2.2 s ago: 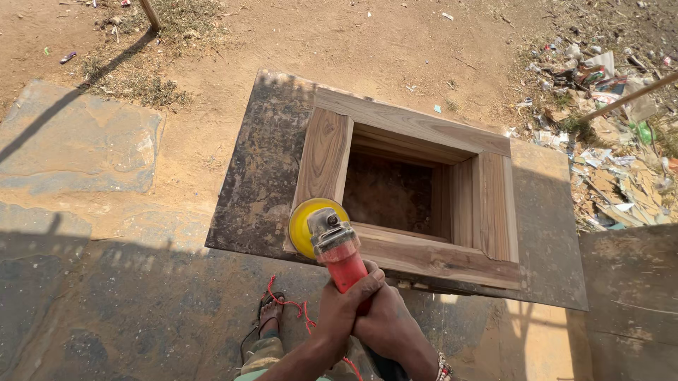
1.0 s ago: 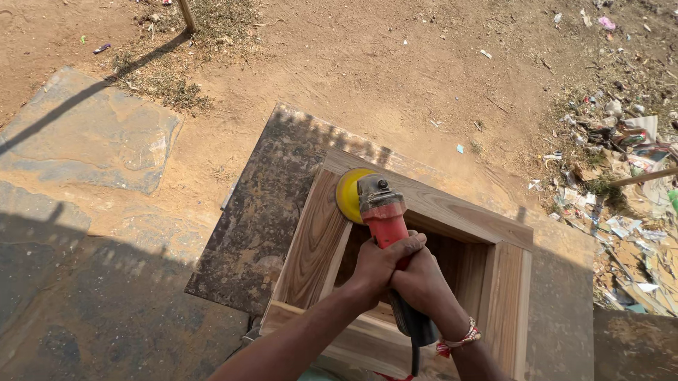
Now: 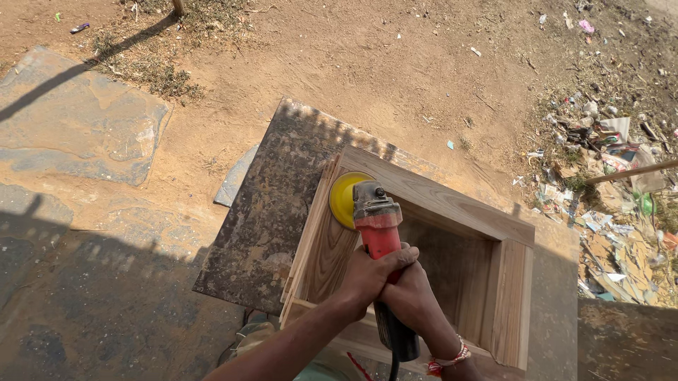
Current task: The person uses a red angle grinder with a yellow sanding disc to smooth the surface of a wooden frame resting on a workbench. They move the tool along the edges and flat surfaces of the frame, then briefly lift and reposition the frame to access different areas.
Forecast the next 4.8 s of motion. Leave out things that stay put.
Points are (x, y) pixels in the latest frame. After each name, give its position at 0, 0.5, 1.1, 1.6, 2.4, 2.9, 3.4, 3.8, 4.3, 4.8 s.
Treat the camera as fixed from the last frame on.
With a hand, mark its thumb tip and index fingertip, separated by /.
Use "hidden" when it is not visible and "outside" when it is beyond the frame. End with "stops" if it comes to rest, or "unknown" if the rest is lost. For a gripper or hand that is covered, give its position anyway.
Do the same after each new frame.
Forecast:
red angle grinder with yellow disc: (379, 233) (380, 240) (430, 216) (416, 200) (394, 245) (411, 277) (434, 192) (416, 256) (446, 244) (435, 254)
left hand: (410, 252)/(404, 256) (412, 258)/(404, 256) (453, 238)/(439, 248) (440, 224)/(427, 230) (430, 252)/(424, 249) (452, 276)/(426, 259) (476, 196)/(465, 195) (454, 254)/(436, 251) (489, 246)/(469, 237) (479, 260)/(463, 256)
right hand: (369, 281)/(378, 249) (371, 291)/(375, 247) (410, 254)/(411, 250) (398, 240)/(399, 235) (403, 291)/(400, 271) (438, 317)/(424, 286) (454, 229)/(441, 208) (437, 296)/(424, 266) (466, 278)/(450, 250) (452, 290)/(442, 266)

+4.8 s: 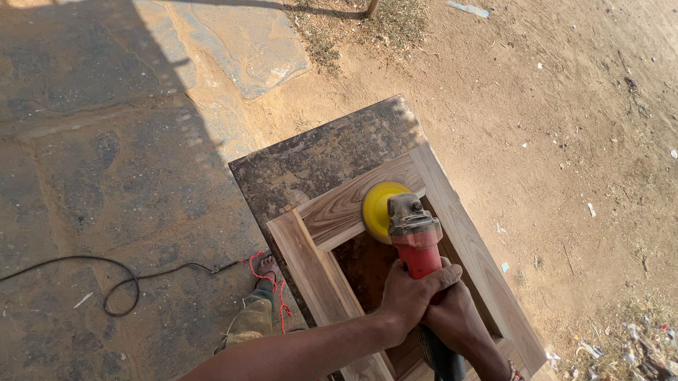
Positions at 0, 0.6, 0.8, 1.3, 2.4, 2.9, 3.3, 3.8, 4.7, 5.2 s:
red angle grinder with yellow disc: (418, 253) (415, 232) (438, 216) (356, 242) (371, 226) (454, 200) (474, 226) (490, 282) (446, 214) (475, 287)
left hand: (455, 272)/(442, 270) (452, 247)/(441, 239) (473, 236)/(467, 235) (392, 245)/(383, 237) (409, 231)/(398, 224) (477, 218)/(467, 223) (503, 241)/(487, 249) (512, 305)/(490, 310) (466, 235)/(447, 244) (487, 315)/(469, 320)
right hand: (411, 296)/(417, 275) (413, 277)/(418, 247) (434, 263)/(438, 243) (367, 285)/(368, 257) (375, 270)/(377, 239) (433, 232)/(442, 219) (447, 247)/(460, 241) (451, 299)/(457, 298) (420, 223)/(442, 220) (438, 294)/(463, 297)

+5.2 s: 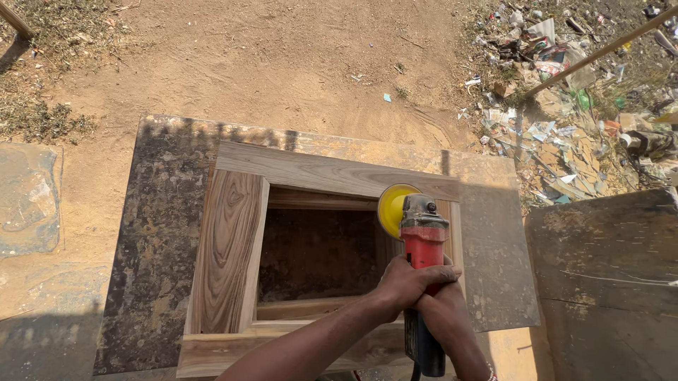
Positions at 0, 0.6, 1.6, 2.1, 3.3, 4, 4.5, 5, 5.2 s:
red angle grinder with yellow disc: (424, 247) (339, 222) (457, 271) (473, 262) (472, 273) (468, 265) (444, 231) (423, 206) (458, 222)
left hand: (451, 274)/(444, 275) (373, 232)/(370, 234) (486, 294)/(471, 298) (501, 286)/(483, 292) (498, 302)/(481, 305) (493, 297)/(474, 297) (468, 260)/(454, 263) (453, 221)/(445, 228) (489, 242)/(475, 251)
right hand: (408, 291)/(423, 257) (345, 272)/(350, 241) (430, 311)/(437, 299) (456, 301)/(457, 291) (443, 311)/(449, 298) (441, 302)/(448, 292) (416, 268)/(425, 257) (415, 248)/(414, 234) (444, 259)/(446, 245)

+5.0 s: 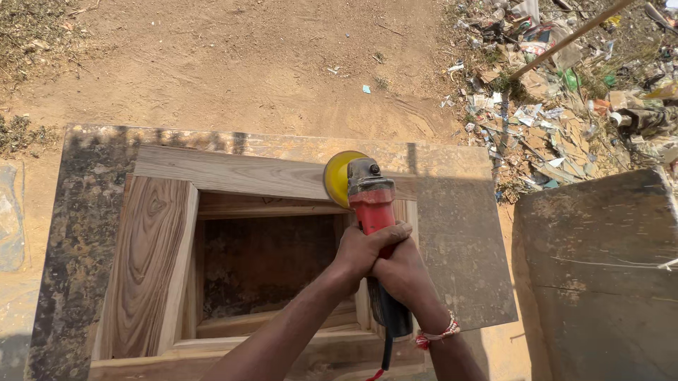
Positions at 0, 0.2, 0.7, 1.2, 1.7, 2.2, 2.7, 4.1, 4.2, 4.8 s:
red angle grinder with yellow disc: (375, 213) (417, 226) (424, 285) (429, 337) (420, 322) outside outside outside outside outside
left hand: (402, 228)/(399, 234) (445, 247)/(434, 255) (448, 315)/(432, 322) (449, 380)/(431, 374) (444, 362)/(432, 355) outside outside outside outside outside
right hand: (367, 258)/(369, 242) (402, 266)/(406, 250) (404, 328)/(411, 314) (398, 373)/(412, 360) (395, 368)/(401, 357) outside outside outside outside outside

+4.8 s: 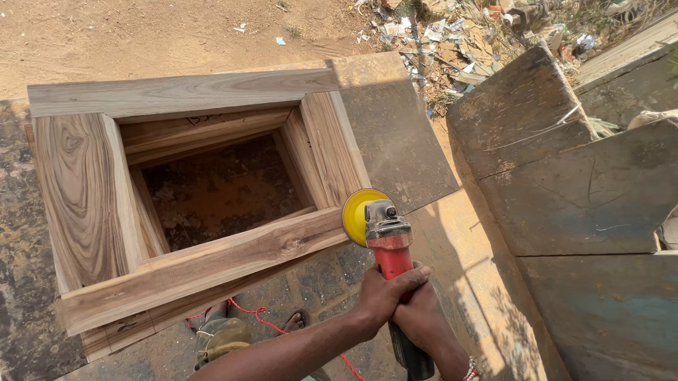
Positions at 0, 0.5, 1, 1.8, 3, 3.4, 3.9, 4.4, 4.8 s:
red angle grinder with yellow disc: (392, 256) (385, 262) (399, 287) (280, 307) (198, 307) (338, 265) (394, 246) (217, 306) (308, 303)
left hand: (422, 273)/(416, 277) (412, 286)/(401, 293) (427, 311)/(410, 313) (319, 311)/(319, 305) (238, 307)/(249, 299) (369, 283)/(370, 278) (424, 266)/(415, 268) (253, 308)/(260, 302) (340, 318)/(342, 311)
right hand: (383, 301)/(396, 277) (374, 302)/(382, 282) (380, 329)/(391, 309) (289, 363)/(294, 338) (234, 361)/(239, 336) (343, 316)/(348, 289) (386, 291)/(394, 272) (238, 359)/(240, 321) (311, 358)/(313, 316)

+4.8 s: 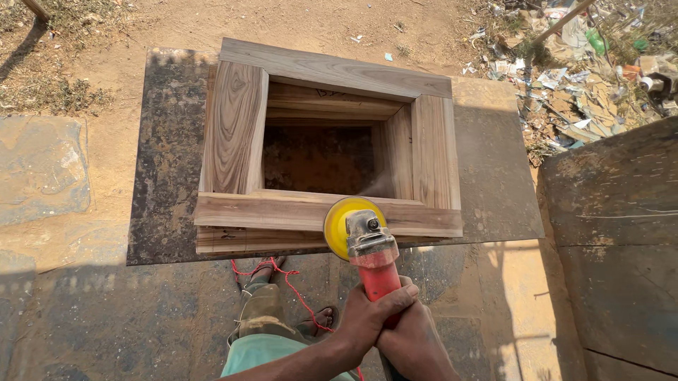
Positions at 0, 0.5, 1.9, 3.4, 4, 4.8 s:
red angle grinder with yellow disc: (378, 274) (435, 277) (329, 251) (463, 287) (448, 164) (462, 266)
left hand: (408, 291)/(408, 290) (463, 305)/(450, 307) (367, 264)/(365, 265) (494, 313)/(477, 316) (473, 176)/(463, 187) (493, 286)/(475, 295)
right hand: (369, 322)/(377, 290) (409, 314)/(423, 284) (332, 304)/(340, 287) (434, 320)/(452, 294) (427, 202)/(438, 195) (440, 302)/(455, 284)

